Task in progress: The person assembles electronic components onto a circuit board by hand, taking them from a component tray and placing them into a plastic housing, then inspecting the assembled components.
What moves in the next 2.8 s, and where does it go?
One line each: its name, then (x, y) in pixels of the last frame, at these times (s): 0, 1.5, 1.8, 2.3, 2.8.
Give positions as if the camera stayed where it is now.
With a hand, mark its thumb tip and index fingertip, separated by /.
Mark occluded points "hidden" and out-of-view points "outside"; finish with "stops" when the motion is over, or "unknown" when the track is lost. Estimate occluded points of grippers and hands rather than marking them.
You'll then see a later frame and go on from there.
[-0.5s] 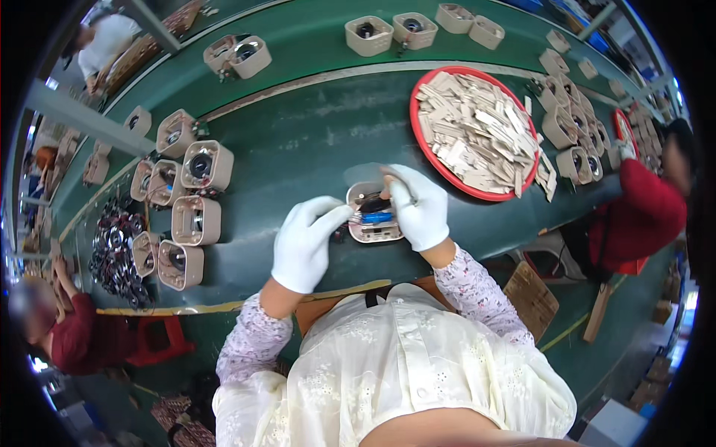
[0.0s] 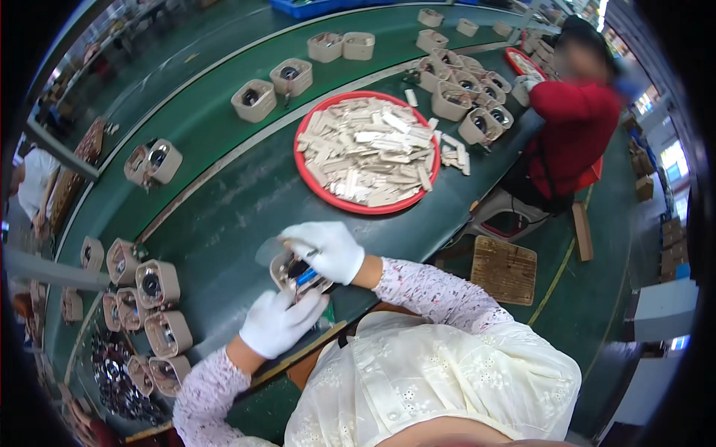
left hand: (305, 315)/(325, 301) (317, 300)/(303, 295) (313, 311)/(309, 284) (306, 314)/(312, 297) (313, 310)/(299, 282)
right hand: (291, 245)/(282, 235) (327, 297)/(317, 275) (331, 296)/(320, 293) (337, 287)/(325, 286) (331, 292)/(325, 290)

